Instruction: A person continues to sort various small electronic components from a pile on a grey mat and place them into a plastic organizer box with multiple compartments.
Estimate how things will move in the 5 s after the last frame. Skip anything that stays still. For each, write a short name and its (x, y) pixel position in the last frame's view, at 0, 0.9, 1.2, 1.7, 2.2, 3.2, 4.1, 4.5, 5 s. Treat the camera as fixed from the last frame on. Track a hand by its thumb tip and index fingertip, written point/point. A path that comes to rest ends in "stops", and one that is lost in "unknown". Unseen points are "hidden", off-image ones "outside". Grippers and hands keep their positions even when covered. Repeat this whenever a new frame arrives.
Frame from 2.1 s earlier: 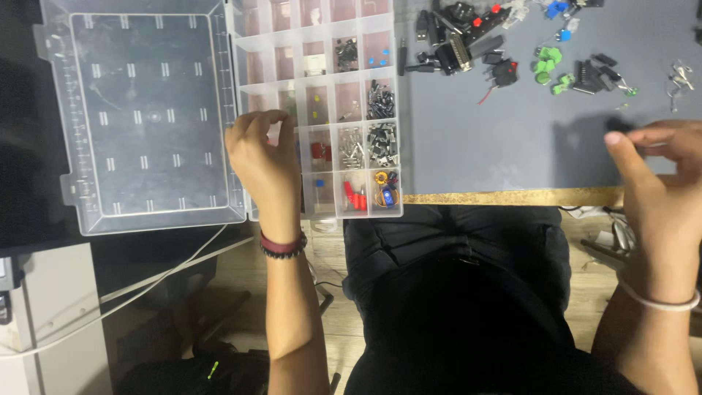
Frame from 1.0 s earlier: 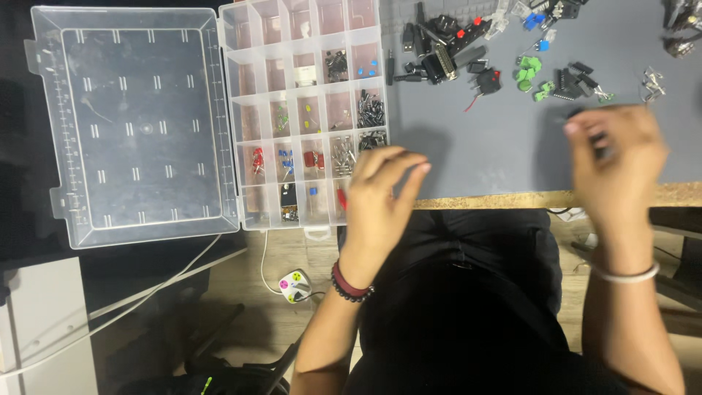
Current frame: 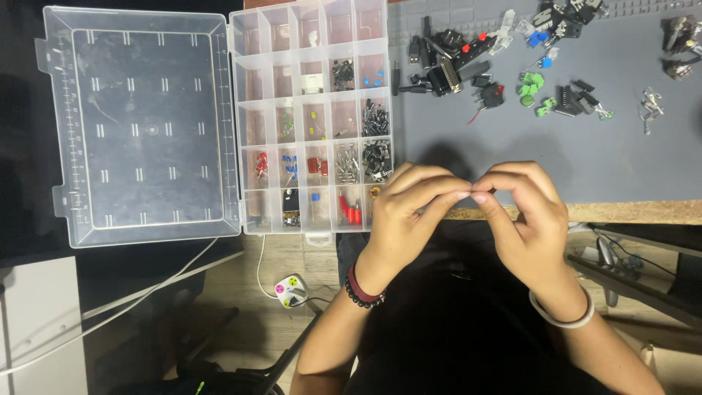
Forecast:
small green LED: (472, 193) (475, 194) (474, 200) (468, 197) (473, 206) (466, 197) (457, 200) (452, 202) (443, 199)
left hand: (465, 190)/(468, 186) (466, 197)/(469, 193) (464, 201)/(468, 200) (460, 203)/(462, 195) (454, 208)/(465, 201) (454, 200)/(462, 191) (451, 197)/(454, 195) (443, 201)/(447, 200) (437, 200)/(438, 204)
right hand: (478, 187)/(477, 188) (480, 192)/(482, 194) (485, 195)/(484, 197) (477, 194)/(479, 193) (486, 199)/(480, 199) (471, 196)/(467, 198) (462, 196)/(460, 196) (462, 197)/(457, 199) (451, 199)/(451, 202)

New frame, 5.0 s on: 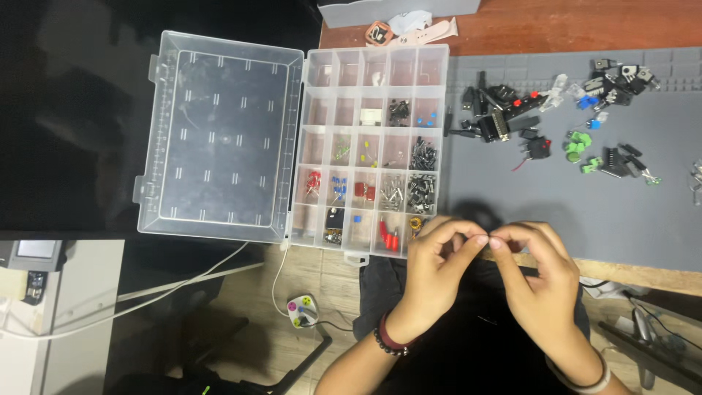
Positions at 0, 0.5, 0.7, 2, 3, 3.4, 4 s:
small green LED: (489, 237) (501, 241) (470, 234) hidden hidden hidden hidden
small green LED: hidden hidden hidden (657, 183) (584, 192) (546, 217) (539, 224)
left hand: (484, 237)/(484, 241) (493, 239)/(496, 240) (460, 231)/(462, 235) (369, 161)/(368, 160) (511, 213)/(509, 184) (529, 222)/(536, 214) (529, 221)/(535, 213)
right hand: (497, 238)/(496, 241) (504, 244)/(501, 247) (515, 245)/(512, 248) (659, 193)/(676, 180) (602, 195)/(598, 198) (543, 223)/(549, 211) (548, 226)/(543, 226)

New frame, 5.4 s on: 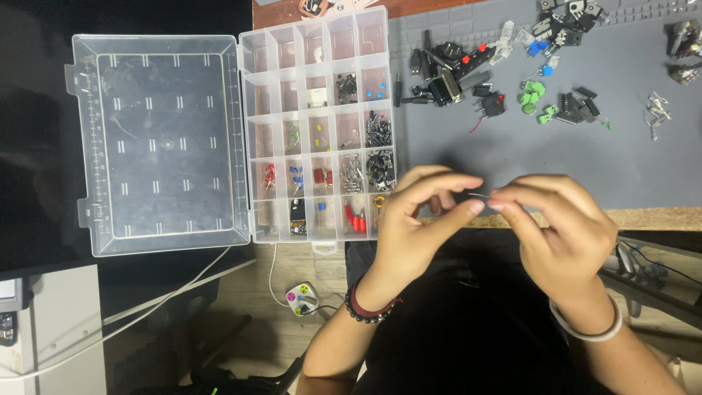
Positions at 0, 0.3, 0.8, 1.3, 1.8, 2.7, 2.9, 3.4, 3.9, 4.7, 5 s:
small green LED: (480, 196) (484, 197) (477, 194) (474, 198) (470, 192) (477, 195) (475, 197) (475, 207) (470, 207) (450, 210) (448, 208)
left hand: (478, 205)/(476, 182) (465, 201)/(477, 194) (466, 199)/(469, 192) (462, 200)/(465, 195) (456, 194)/(456, 188) (462, 198)/(463, 193) (463, 200)/(463, 193) (458, 204)/(469, 200) (457, 207)/(466, 203) (441, 207)/(441, 205) (433, 202)/(437, 205)
right hand: (497, 193)/(497, 193) (488, 199)/(489, 198) (485, 195)/(483, 193) (479, 196)/(482, 192) (484, 192)/(486, 196) (474, 199)/(495, 176) (480, 196)/(487, 194) (477, 207)/(479, 207) (473, 203)/(476, 203) (452, 210)/(458, 208) (456, 209)/(458, 207)

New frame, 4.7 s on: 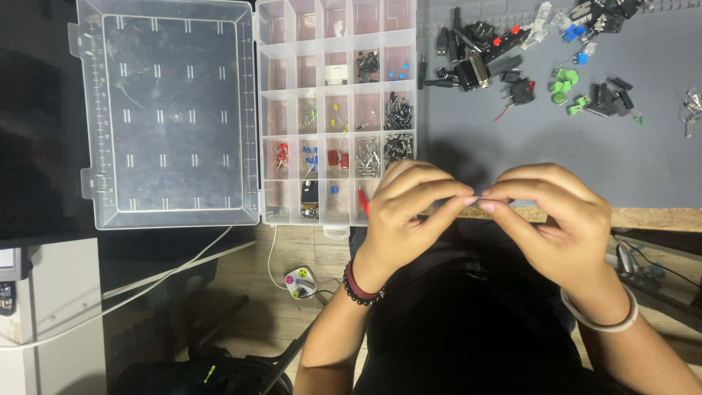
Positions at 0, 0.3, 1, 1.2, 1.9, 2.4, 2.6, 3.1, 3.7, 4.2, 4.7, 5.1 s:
small green LED: (478, 199) (477, 197) (481, 203) (478, 207) (474, 213) hidden hidden hidden hidden hidden hidden hidden
small green LED: hidden hidden hidden hidden hidden hidden hidden hidden (633, 119) (519, 165) (492, 181) (493, 193)
left hand: (470, 195)/(470, 193) (462, 189)/(466, 193) (465, 195)/(468, 207) (465, 203)/(467, 209) (462, 212)/(465, 211) (328, 144)/(325, 138) (286, 117)/(292, 120) (298, 121)/(303, 118) (361, 148)/(356, 146) (473, 178)/(477, 156) (484, 179)/(487, 175) (481, 189)/(489, 188)
right hand: (480, 199)/(487, 197) (484, 198)/(486, 196) (496, 197)/(501, 201) (492, 203)/(493, 207) (484, 211)/(481, 209) (551, 178)/(557, 181) (592, 172)/(599, 171) (628, 171)/(636, 169) (641, 126)/(646, 119) (530, 162)/(527, 164) (492, 182)/(500, 176) (497, 190)/(498, 189)

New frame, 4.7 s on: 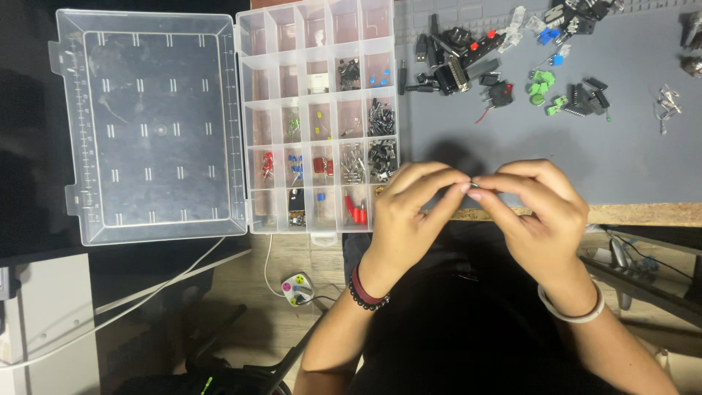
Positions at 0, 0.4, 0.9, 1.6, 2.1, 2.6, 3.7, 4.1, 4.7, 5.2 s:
small green LED: (472, 184) (473, 197) (469, 196) (456, 207) (453, 204) (459, 208) (465, 203) stops
left hand: (463, 184)/(465, 179) (460, 194)/(468, 193) (461, 200)/(462, 193) (450, 207)/(451, 203) (444, 205)/(449, 208) (454, 212)/(454, 207) (452, 199)/(464, 197) (460, 200)/(467, 194) (459, 199)/(461, 197) (456, 200)/(462, 204)
right hand: (472, 186)/(479, 179) (477, 193)/(479, 193) (475, 195)/(477, 197) (461, 208)/(463, 208) (461, 205)/(458, 206) (462, 209)/(464, 215) (472, 198)/(470, 194) (471, 196)/(471, 196) (470, 196)/(469, 198) (475, 197)/(475, 200)

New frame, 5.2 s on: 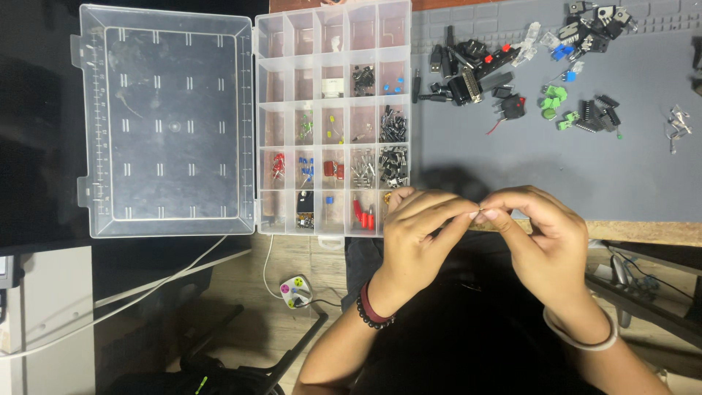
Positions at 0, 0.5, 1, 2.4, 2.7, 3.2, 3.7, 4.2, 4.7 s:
small green LED: (620, 135) (620, 135) (620, 135) (543, 174) (499, 204) (489, 211) (488, 212) (495, 211) (492, 219)
left hand: (469, 209)/(474, 213) (353, 164)/(361, 162) (289, 127)/(294, 129) (454, 182)/(451, 168) (490, 202)/(492, 190) (485, 210)/(483, 208) (481, 215)/(480, 215) (489, 209)/(488, 210) (486, 217)/(488, 215)
right hand: (487, 206)/(486, 210) (554, 194)/(561, 192) (577, 195)/(584, 193) (554, 179)/(553, 179) (504, 202)/(506, 200) (492, 209)/(488, 214) (496, 211)/(492, 210) (502, 207)/(498, 207) (498, 212)/(492, 216)

